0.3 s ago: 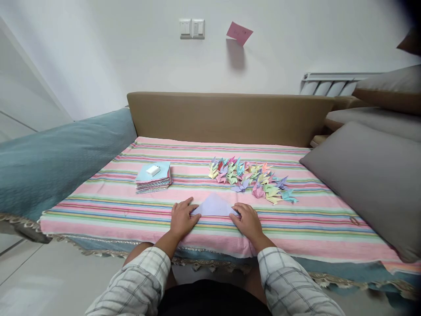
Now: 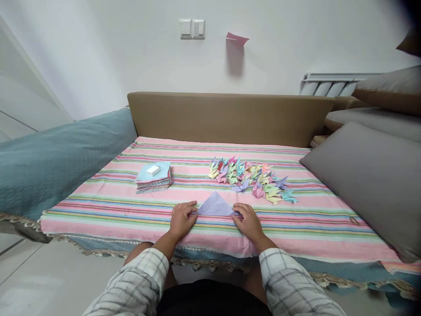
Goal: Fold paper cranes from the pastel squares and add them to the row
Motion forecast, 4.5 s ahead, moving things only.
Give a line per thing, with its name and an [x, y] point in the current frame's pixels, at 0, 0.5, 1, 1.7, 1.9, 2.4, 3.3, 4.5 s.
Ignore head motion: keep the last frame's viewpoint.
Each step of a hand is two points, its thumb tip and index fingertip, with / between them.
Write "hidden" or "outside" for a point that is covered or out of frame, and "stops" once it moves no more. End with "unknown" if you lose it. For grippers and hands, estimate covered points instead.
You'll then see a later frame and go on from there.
lavender paper square: [215, 207] [216, 217] [215, 218] [215, 219] [215, 219] [214, 218] [216, 205] [213, 209]
left hand: [196, 214]/[198, 212] [192, 217]/[199, 218] [191, 222]/[201, 217] [200, 236]/[205, 213] [202, 235]/[205, 215] [196, 218]/[202, 215] [201, 202]/[199, 207] [202, 209]/[203, 210]
right hand: [234, 215]/[232, 211] [237, 217]/[230, 218] [232, 219]/[231, 219] [232, 220]/[228, 215] [232, 220]/[228, 216] [225, 234]/[225, 214] [233, 200]/[233, 194] unknown

